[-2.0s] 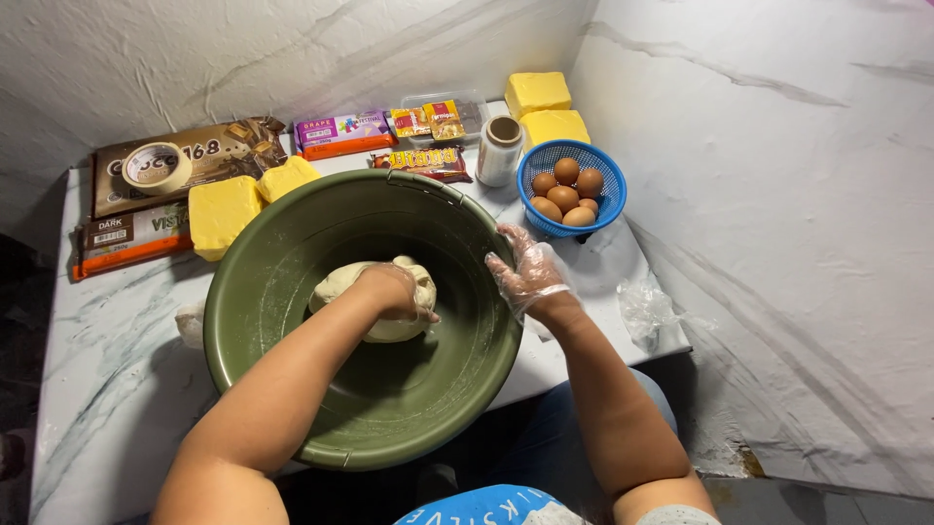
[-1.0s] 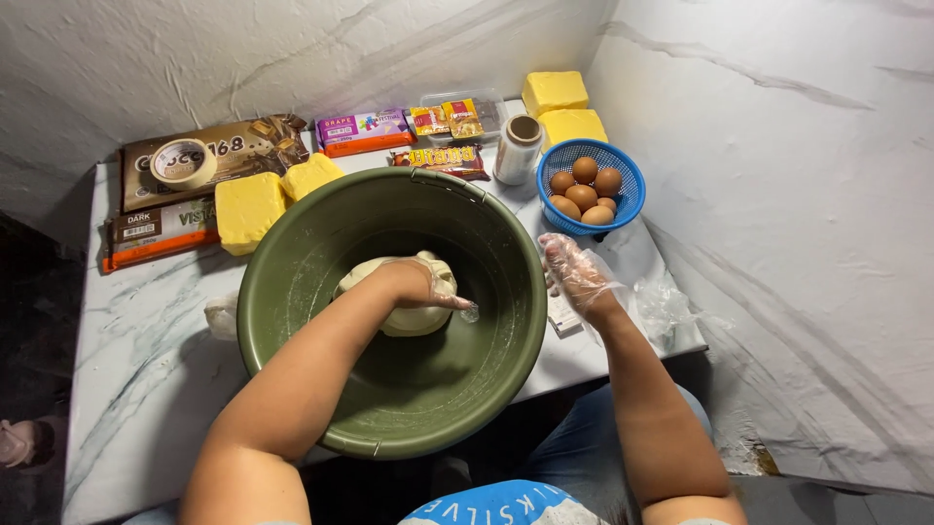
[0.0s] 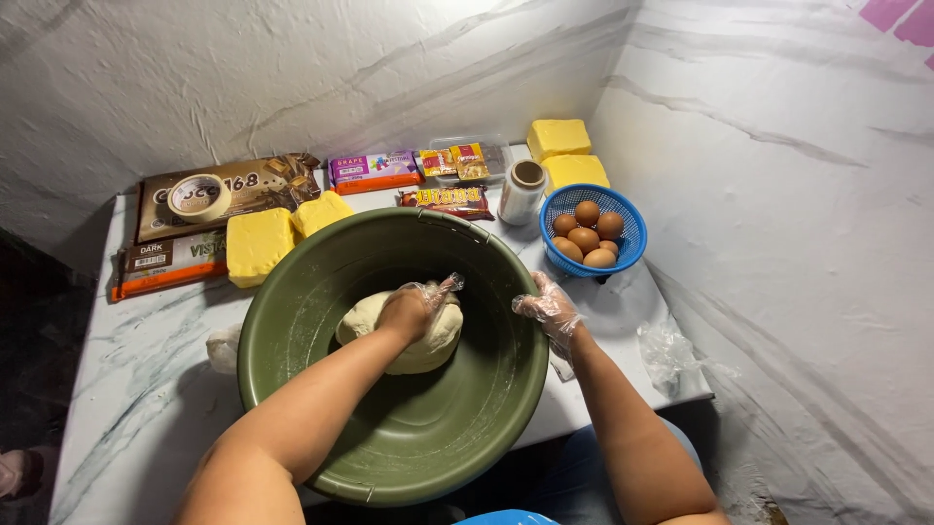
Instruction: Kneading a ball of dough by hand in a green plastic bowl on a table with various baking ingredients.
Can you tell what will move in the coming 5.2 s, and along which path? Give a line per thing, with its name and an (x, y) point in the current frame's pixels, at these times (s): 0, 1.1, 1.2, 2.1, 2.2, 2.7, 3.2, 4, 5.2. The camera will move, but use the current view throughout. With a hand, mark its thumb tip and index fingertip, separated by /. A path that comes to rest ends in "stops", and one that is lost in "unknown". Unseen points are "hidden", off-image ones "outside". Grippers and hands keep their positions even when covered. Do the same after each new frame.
left hand: (454, 287)/(431, 307) (455, 269)/(425, 288) (454, 258)/(426, 289) (454, 350)/(447, 298) (458, 341)/(446, 301) (472, 322)/(444, 298) (448, 354)/(427, 323) (434, 353)/(416, 330) (461, 337)/(461, 314)

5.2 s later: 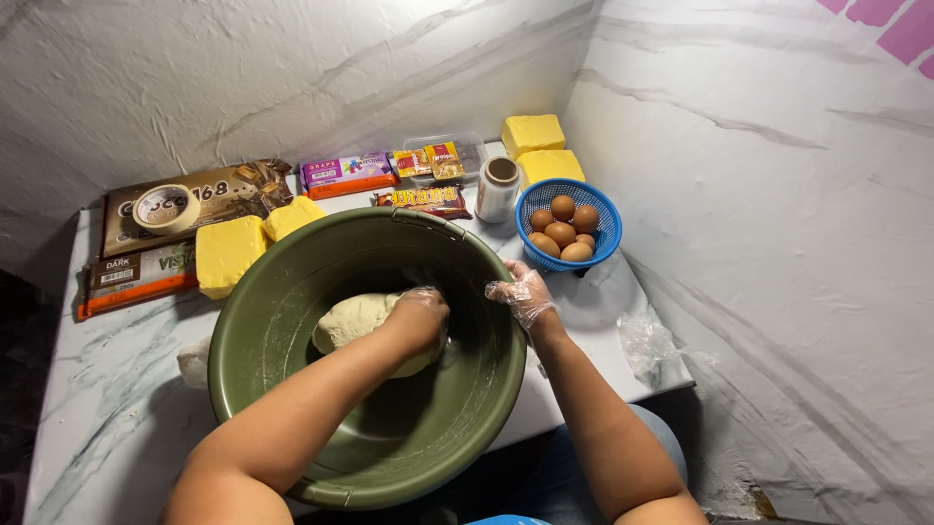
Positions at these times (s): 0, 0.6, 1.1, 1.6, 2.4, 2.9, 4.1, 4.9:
ball of pale dough: (375, 331) (373, 336) (385, 340) (392, 334) (389, 332) (390, 365) (399, 359) (397, 371)
left hand: (442, 337)/(441, 315) (332, 351)/(335, 343) (393, 375)/(393, 363) (400, 348)/(393, 332) (455, 321)/(422, 300) (398, 366)/(388, 356) (440, 296)/(427, 332) (434, 336)/(391, 326)

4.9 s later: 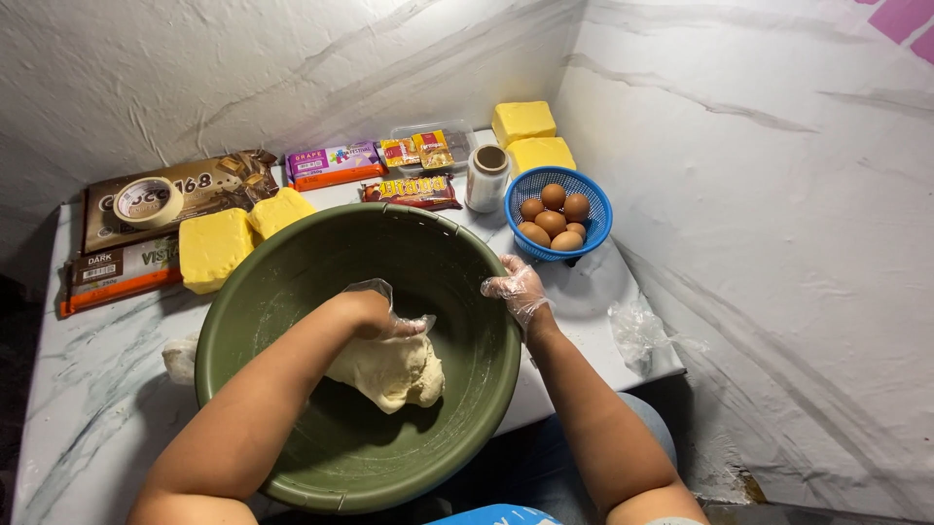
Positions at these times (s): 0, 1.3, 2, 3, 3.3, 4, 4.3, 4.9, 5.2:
ball of pale dough: (387, 365) (386, 350) (370, 344) (326, 378) (349, 373) (370, 327) (368, 335) (364, 338) (361, 331)
large green plastic bowl: (358, 356) (368, 333) (365, 334) (361, 338) (364, 336) stops
left hand: (424, 329)/(381, 319) (411, 327)/(399, 333) (452, 386)/(453, 340) (304, 387)/(294, 380) (341, 371)/(336, 355) (386, 284)/(377, 289) (387, 304)/(372, 288) (369, 401)/(380, 329) (409, 394)/(422, 328)

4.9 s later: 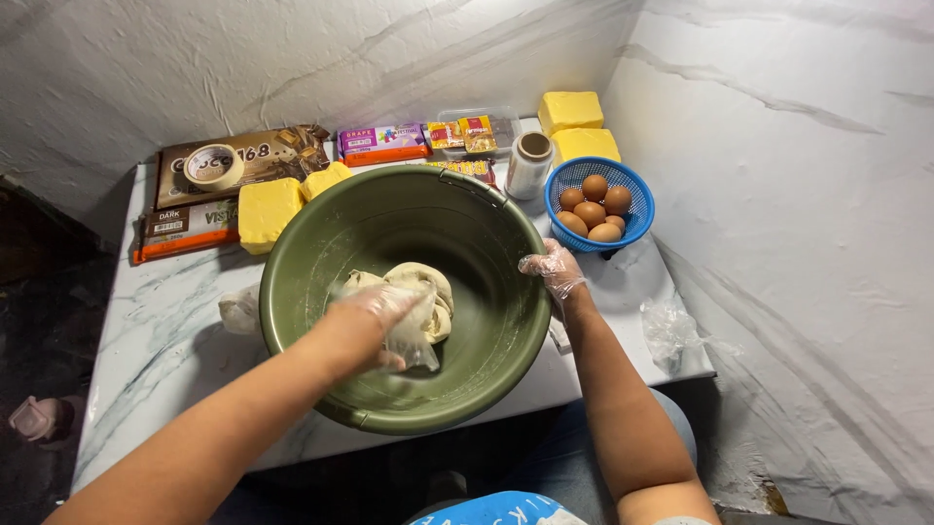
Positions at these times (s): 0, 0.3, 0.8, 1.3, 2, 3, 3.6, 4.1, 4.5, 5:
ball of pale dough: (400, 305) (396, 299) (408, 268) (391, 275) stops
left hand: (399, 364)/(414, 298) (436, 363)/(454, 303) (423, 247)/(412, 243) (358, 210)/(391, 200) (419, 245)/(453, 227) (410, 207)/(488, 186) (407, 207)/(484, 190) (426, 213)/(502, 207) (416, 213)/(489, 196) (400, 215)/(464, 185)
right hand: (517, 276)/(516, 258) (516, 276)/(514, 256) (520, 275)/(521, 253) (517, 244)/(551, 217) (443, 326)/(440, 316) (464, 286)/(466, 281) (506, 264)/(520, 236) (545, 247)/(547, 235) (501, 265)/(514, 244) (501, 267)/(513, 251)

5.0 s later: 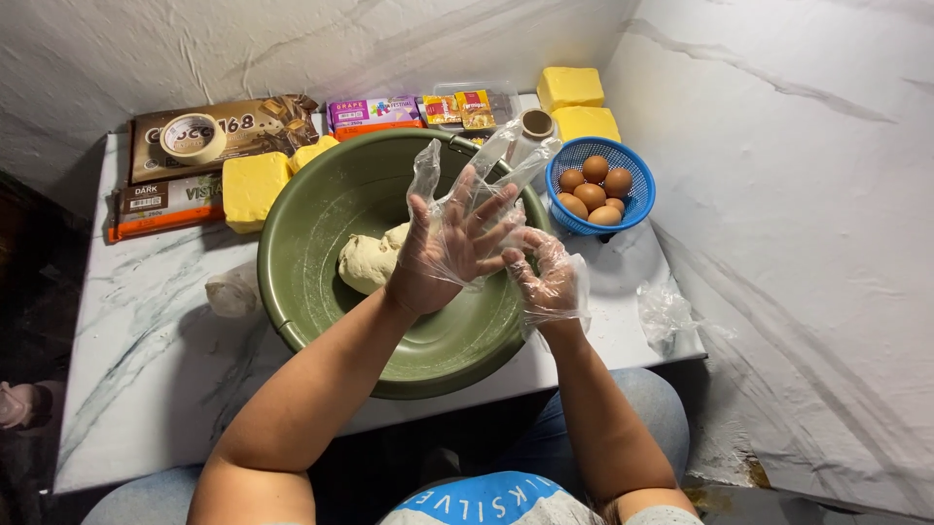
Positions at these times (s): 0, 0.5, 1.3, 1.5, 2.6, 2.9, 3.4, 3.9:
left hand: (406, 197)/(471, 166) (408, 195)/(470, 167) (386, 204)/(436, 152) (400, 215)/(454, 163) (385, 221)/(484, 172) (461, 198)/(472, 174) (417, 225)/(444, 161) (416, 190)/(396, 124)
right hand: (507, 251)/(519, 235) (489, 264)/(503, 244) (475, 275)/(485, 257) (479, 269)/(482, 265) (450, 302)/(461, 309) (435, 321)/(462, 286) (430, 329)/(430, 331) (473, 298)/(484, 299)

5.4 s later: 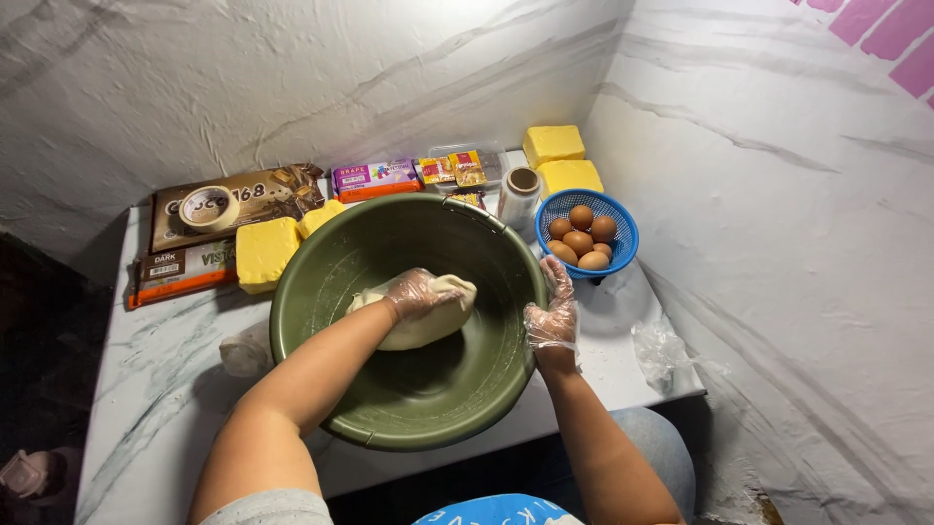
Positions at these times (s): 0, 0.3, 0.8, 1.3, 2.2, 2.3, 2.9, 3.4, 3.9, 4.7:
ball of pale dough: (416, 312) (409, 342) (382, 331) (407, 313) (396, 311) (397, 306) (406, 303) (402, 313) stops
left hand: (467, 295)/(450, 302) (432, 376)/(416, 355) (361, 334)/(356, 331) (429, 292)/(403, 291) (431, 351)/(431, 307) (441, 335)/(437, 316) (435, 268)/(414, 288) (413, 254)/(416, 294) (439, 260)/(399, 281) (434, 357)/(428, 281)
right hand: (530, 305)/(551, 252) (532, 314)/(566, 258) (524, 315)/(549, 260) (527, 314)/(552, 259) (527, 311)/(551, 255) (526, 312)/(550, 255) (533, 314)/(557, 260) (531, 312)/(553, 254) (531, 311)/(549, 257) (529, 313)/(530, 265)

